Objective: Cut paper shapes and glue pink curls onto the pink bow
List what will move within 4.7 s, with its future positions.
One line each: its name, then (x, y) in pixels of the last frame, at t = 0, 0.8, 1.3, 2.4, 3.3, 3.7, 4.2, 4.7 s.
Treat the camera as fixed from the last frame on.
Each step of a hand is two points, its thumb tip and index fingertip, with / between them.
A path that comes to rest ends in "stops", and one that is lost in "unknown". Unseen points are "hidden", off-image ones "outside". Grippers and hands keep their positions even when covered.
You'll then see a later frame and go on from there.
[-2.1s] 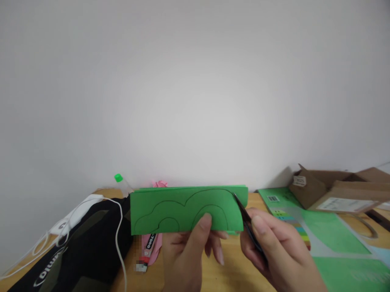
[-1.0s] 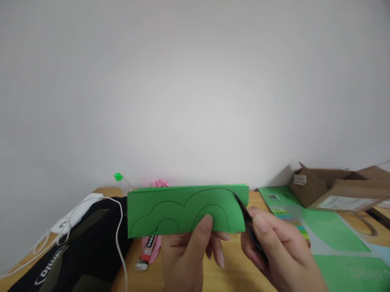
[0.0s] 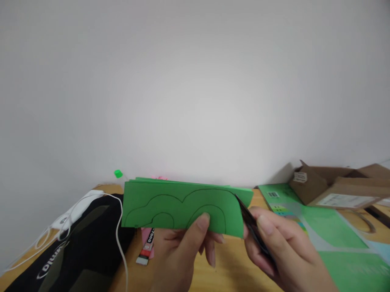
left hand: (216, 211)/(216, 239) (215, 212)/(216, 242) (215, 214)/(216, 240) (209, 214)/(216, 240) (212, 209)/(226, 257) (218, 209)/(229, 257) (214, 210)/(227, 252) (213, 212)/(224, 263)
right hand: (254, 211)/(257, 255) (254, 215)/(262, 254) (255, 215)/(265, 255) (255, 213)/(263, 253) (250, 215)/(246, 253) (247, 216)/(254, 254) (247, 216)/(258, 257) (247, 217)/(259, 259)

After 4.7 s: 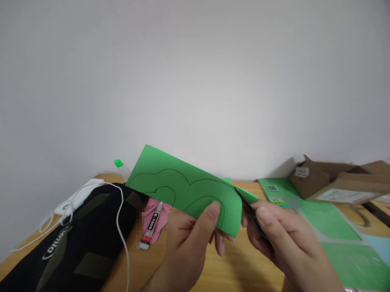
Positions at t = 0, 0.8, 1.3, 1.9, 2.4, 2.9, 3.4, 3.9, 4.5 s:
left hand: (218, 200)/(228, 249) (198, 189)/(206, 225) (209, 191)/(213, 233) (210, 191)/(213, 231) (212, 190)/(214, 226) (208, 189)/(213, 223) (205, 187)/(207, 218) (214, 191)/(213, 225) (217, 190)/(213, 228)
right hand: (252, 206)/(262, 246) (254, 212)/(257, 251) (251, 213)/(251, 250) (249, 211)/(254, 250) (252, 210)/(263, 252) (254, 207)/(227, 204) (250, 214)/(238, 224) (251, 206)/(261, 254) (250, 208)/(262, 252)

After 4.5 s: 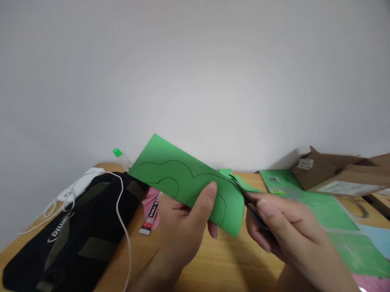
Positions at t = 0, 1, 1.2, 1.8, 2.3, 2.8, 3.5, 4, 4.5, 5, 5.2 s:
left hand: (219, 181)/(213, 221) (214, 181)/(214, 222) (214, 181)/(214, 219) (215, 184)/(210, 213) (215, 184)/(209, 212) (216, 183)/(210, 213) (214, 182)/(209, 211) (216, 183)/(213, 210) stops
right hand: (255, 201)/(264, 245) (251, 200)/(261, 240) (253, 199)/(265, 241) (257, 204)/(276, 252) (251, 205)/(262, 242) (250, 206)/(249, 233) (251, 202)/(267, 243) (256, 209)/(235, 215) (250, 204)/(261, 242) (247, 200)/(262, 240) (247, 202)/(263, 240)

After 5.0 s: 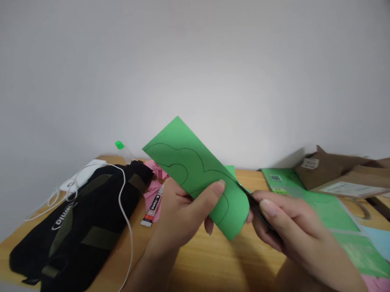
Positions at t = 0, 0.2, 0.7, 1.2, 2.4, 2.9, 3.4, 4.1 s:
folded green paper with drawn outline: (199, 175) (198, 175) (198, 176) (200, 178) (207, 181) stops
left hand: (226, 182)/(219, 208) (224, 181)/(217, 205) (225, 181)/(219, 209) (226, 184)/(218, 210) (234, 192)/(223, 217) (232, 191)/(221, 218) stops
right hand: (256, 198)/(269, 238) (256, 199)/(270, 238) (255, 199)/(270, 238) (255, 201)/(270, 241) (257, 201)/(259, 236) (256, 200)/(259, 236) (255, 200)/(267, 237) (253, 201)/(271, 241)

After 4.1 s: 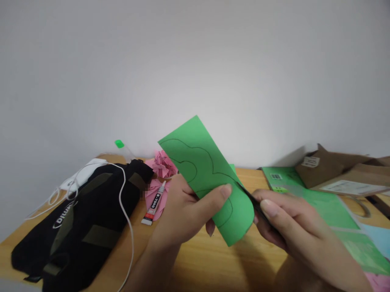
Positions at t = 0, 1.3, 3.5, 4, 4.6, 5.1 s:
left hand: (232, 188)/(223, 213) (225, 187)/(212, 218) (227, 189)/(208, 217) (222, 185)/(208, 218) (210, 178)/(202, 217) (210, 175)/(201, 218)
right hand: (254, 199)/(273, 238) (248, 198)/(257, 241) unknown

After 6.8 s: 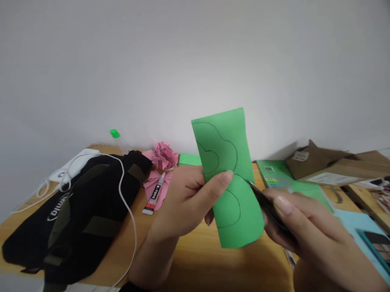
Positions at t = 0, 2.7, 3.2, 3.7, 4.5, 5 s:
folded green paper with drawn outline: (228, 178) (236, 183) (235, 184) (233, 178) (243, 191) (243, 192)
small black scissors: (272, 208) (268, 206) (274, 210) (277, 213) (283, 219) (279, 218)
left hand: (230, 174)/(217, 213) (240, 177)/(220, 219) (238, 179)/(219, 218) (236, 174)/(220, 209) (246, 186)/(226, 221) (246, 186)/(225, 224)
right hand: (267, 193)/(271, 234) (267, 198)/(277, 233) (274, 200)/(281, 236) unknown

